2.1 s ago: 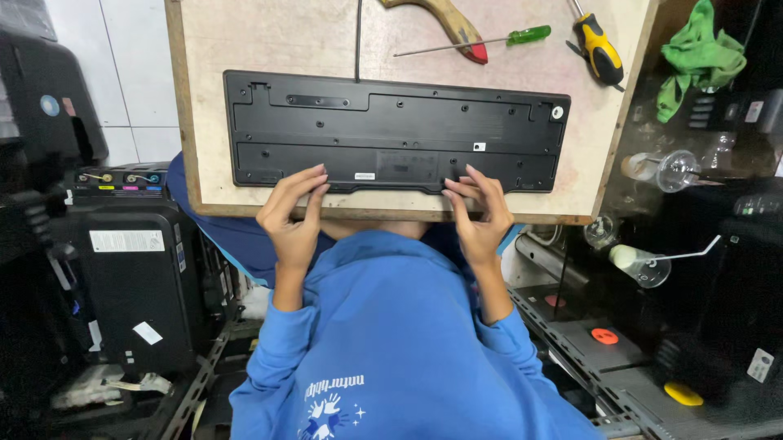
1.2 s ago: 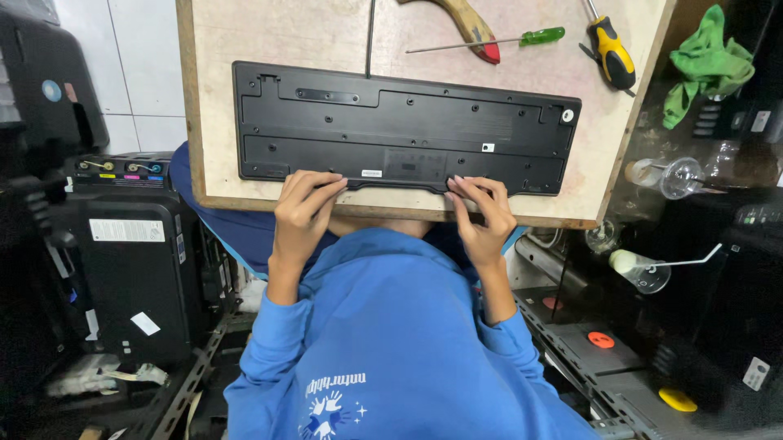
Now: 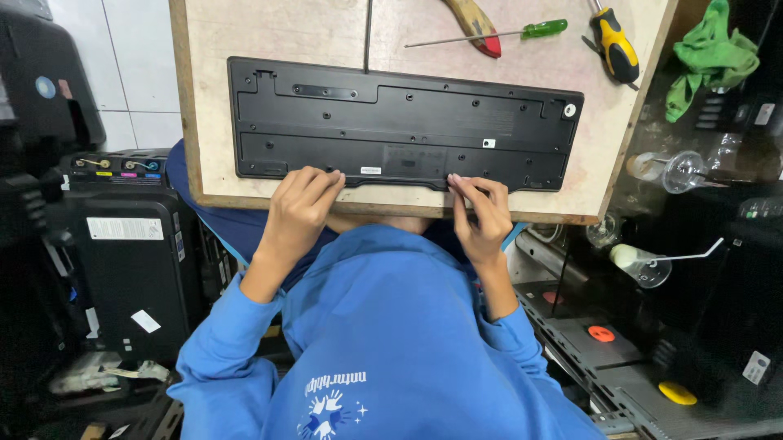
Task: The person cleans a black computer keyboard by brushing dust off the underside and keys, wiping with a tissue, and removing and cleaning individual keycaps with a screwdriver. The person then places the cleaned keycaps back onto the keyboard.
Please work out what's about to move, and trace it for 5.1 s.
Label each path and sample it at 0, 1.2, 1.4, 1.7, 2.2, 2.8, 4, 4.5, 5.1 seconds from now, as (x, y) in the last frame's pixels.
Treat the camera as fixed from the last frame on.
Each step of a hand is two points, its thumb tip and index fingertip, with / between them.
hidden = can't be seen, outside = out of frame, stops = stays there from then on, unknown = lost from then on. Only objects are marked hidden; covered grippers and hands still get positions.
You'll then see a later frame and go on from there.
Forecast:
black computer keyboard: (405, 126) (405, 126) (403, 131) (402, 129) (400, 115) stops
green-handled screwdriver: (500, 34) (559, 25) (618, 89) (613, 130) (622, 138) (616, 133) (604, 125) (575, 168) (400, 194)
left hand: (336, 182)/(341, 183) (321, 187)/(304, 164) (252, 165)/(209, 138) (235, 125)/(240, 137) (301, 162)/(271, 135) (347, 151)/(263, 128) (350, 161)/(271, 130) (331, 168)/(267, 138) (334, 158)/(263, 129)
right hand: (454, 183)/(455, 177) (576, 43)/(578, 34) (615, 120)/(604, 125) (593, 154)/(573, 152) (592, 168)/(571, 162) (587, 163)/(571, 152) (586, 161)/(575, 148) (617, 193)/(621, 189) (446, 215)/(439, 183)

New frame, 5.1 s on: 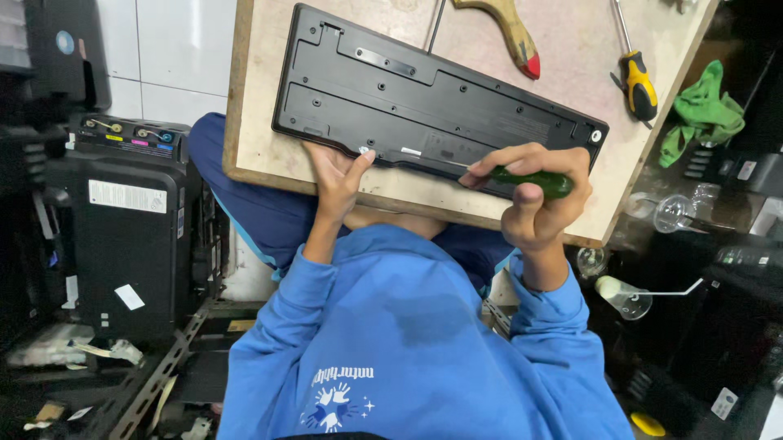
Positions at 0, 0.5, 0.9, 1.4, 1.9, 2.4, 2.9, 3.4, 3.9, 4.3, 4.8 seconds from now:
green-handled screwdriver: (492, 172) (478, 172) (473, 176) (472, 183) (464, 166) (394, 159) (398, 156) (402, 153) (379, 163) stops
right hand: (533, 197)/(516, 172) (508, 190)/(494, 170) (497, 196)/(488, 173) (497, 205)/(486, 180) (455, 172)/(466, 157) (459, 153)/(444, 177) (448, 163)/(437, 194) (477, 147)/(447, 166) (408, 186)/(423, 214) (391, 196)/(408, 191) (389, 189)/(389, 198)

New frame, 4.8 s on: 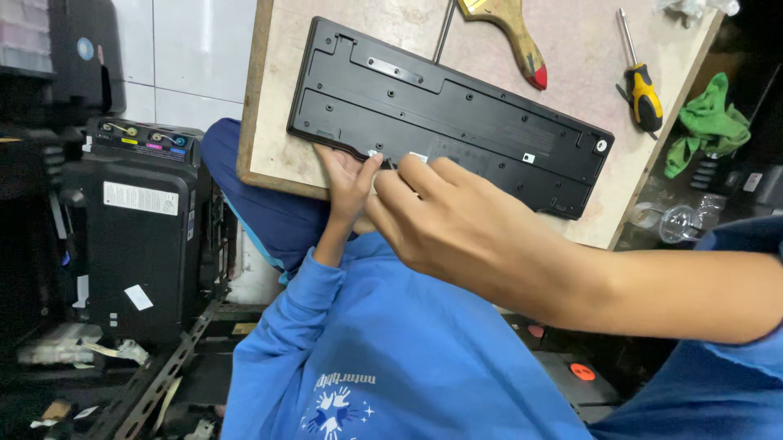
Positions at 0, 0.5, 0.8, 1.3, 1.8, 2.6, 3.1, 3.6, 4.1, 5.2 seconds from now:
black computer keyboard: (447, 123) (449, 124) (450, 124) (450, 126) (449, 124) (457, 126) (466, 127) (456, 122) stops
green-handled screwdriver: (391, 165) hidden hidden hidden hidden (576, 228) (579, 212) (592, 201) (666, 224) (641, 213)
left hand: (379, 153)/(324, 117) (378, 154)/(323, 120) (378, 154)/(324, 121) (379, 154)/(325, 120) (378, 153)/(324, 118) (359, 130)/(324, 120) (464, 173)/(462, 191) (480, 173)/(472, 184) (479, 171)/(474, 186) (480, 171)/(476, 192)
right hand: (404, 194)/(404, 202) (465, 169)/(439, 169) (413, 154)/(454, 181) (415, 191)/(436, 218) (435, 174)/(440, 205) (526, 207)/(533, 194) (516, 211)/(513, 193) (528, 208)/(543, 186) (738, 268)/(655, 233) (703, 245)/(641, 210)

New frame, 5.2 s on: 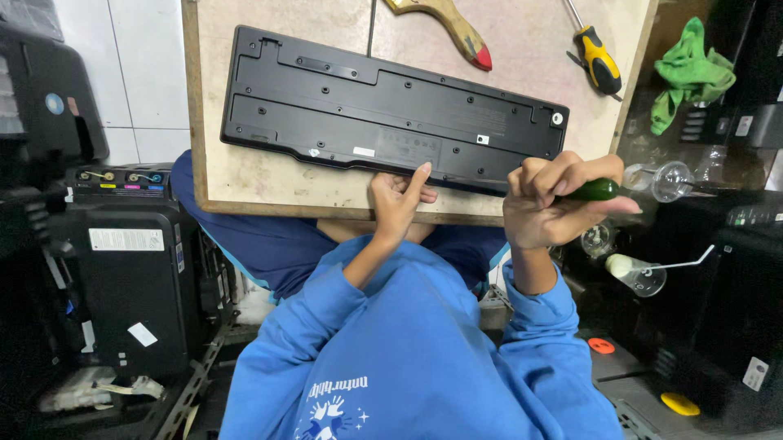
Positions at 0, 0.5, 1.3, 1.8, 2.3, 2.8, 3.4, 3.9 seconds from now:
green-handled screwdriver: (569, 189) (515, 181) (508, 186) (504, 190) (509, 182) (488, 197) (507, 179) (491, 186)
right hand: (629, 214)/(571, 186) (526, 177)/(528, 164) (479, 170)/(473, 168) (541, 196)/(514, 195) (519, 151)/(539, 169) (570, 196)/(535, 217) (517, 190)/(538, 173) (534, 182)/(538, 189)

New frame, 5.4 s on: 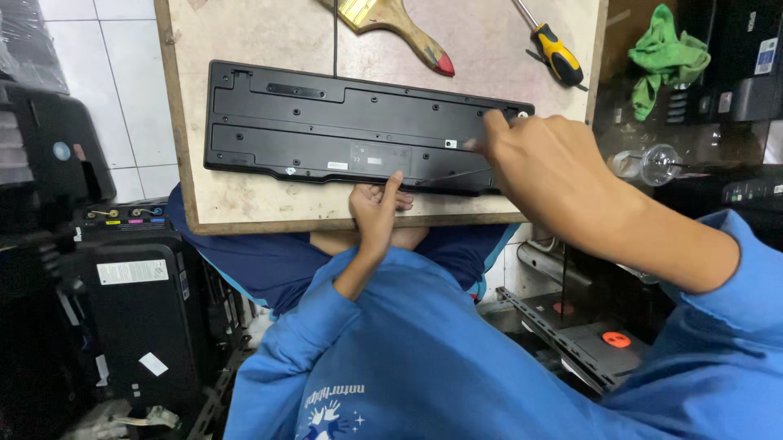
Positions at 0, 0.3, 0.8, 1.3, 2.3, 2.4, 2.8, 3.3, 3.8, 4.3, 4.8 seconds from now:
green-handled screwdriver: (475, 171) (462, 180) (425, 151) (440, 148) (390, 162) (387, 155) (422, 137) (417, 150) (528, 146) (537, 113) (484, 96)
left hand: (402, 175)/(393, 185) (400, 171)/(397, 193) (398, 171)/(398, 193) (398, 171)/(402, 190) (397, 171)/(403, 190) (397, 172)/(402, 192) (397, 171)/(403, 190) (399, 171)/(398, 192) (391, 190)/(392, 191) (275, 146)/(258, 135) (231, 165)/(221, 138)
right hand: (489, 147)/(510, 144) (508, 203)/(481, 196) (487, 171)/(462, 155) (488, 167)/(515, 166) (447, 209)/(429, 190) (445, 190)/(434, 176) (483, 153)/(511, 161) (446, 157)/(454, 149) (548, 170)/(541, 176) (544, 131)/(553, 123) (520, 75)/(512, 69)

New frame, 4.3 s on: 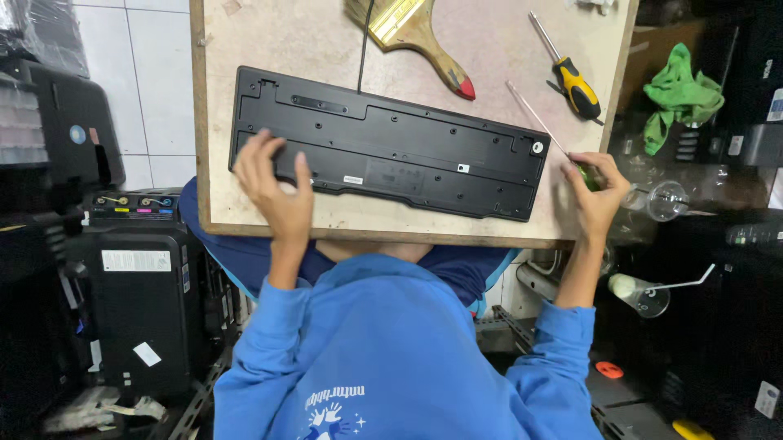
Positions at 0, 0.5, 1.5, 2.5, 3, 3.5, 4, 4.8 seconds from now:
green-handled screwdriver: (562, 148) (516, 131) stops
wooden paintbrush with red tip: (410, 32) (410, 32) (483, 94) (409, 161) (334, 123) (444, 157) (239, 60) (226, 220)
left hand: (299, 153)/(284, 142) (254, 168)/(247, 141) (321, 175)/(247, 137) (305, 200)/(197, 144) (299, 201)/(185, 150) (292, 199)/(194, 148) (288, 194)/(173, 152) (258, 189)/(169, 160)
right hand: (562, 162)/(572, 155) (545, 106)/(538, 100) (463, 103)/(472, 94) (398, 155)/(405, 151) (316, 114)/(328, 100) (442, 155)/(447, 159) (241, 80)/(236, 30) (226, 226)/(233, 219)

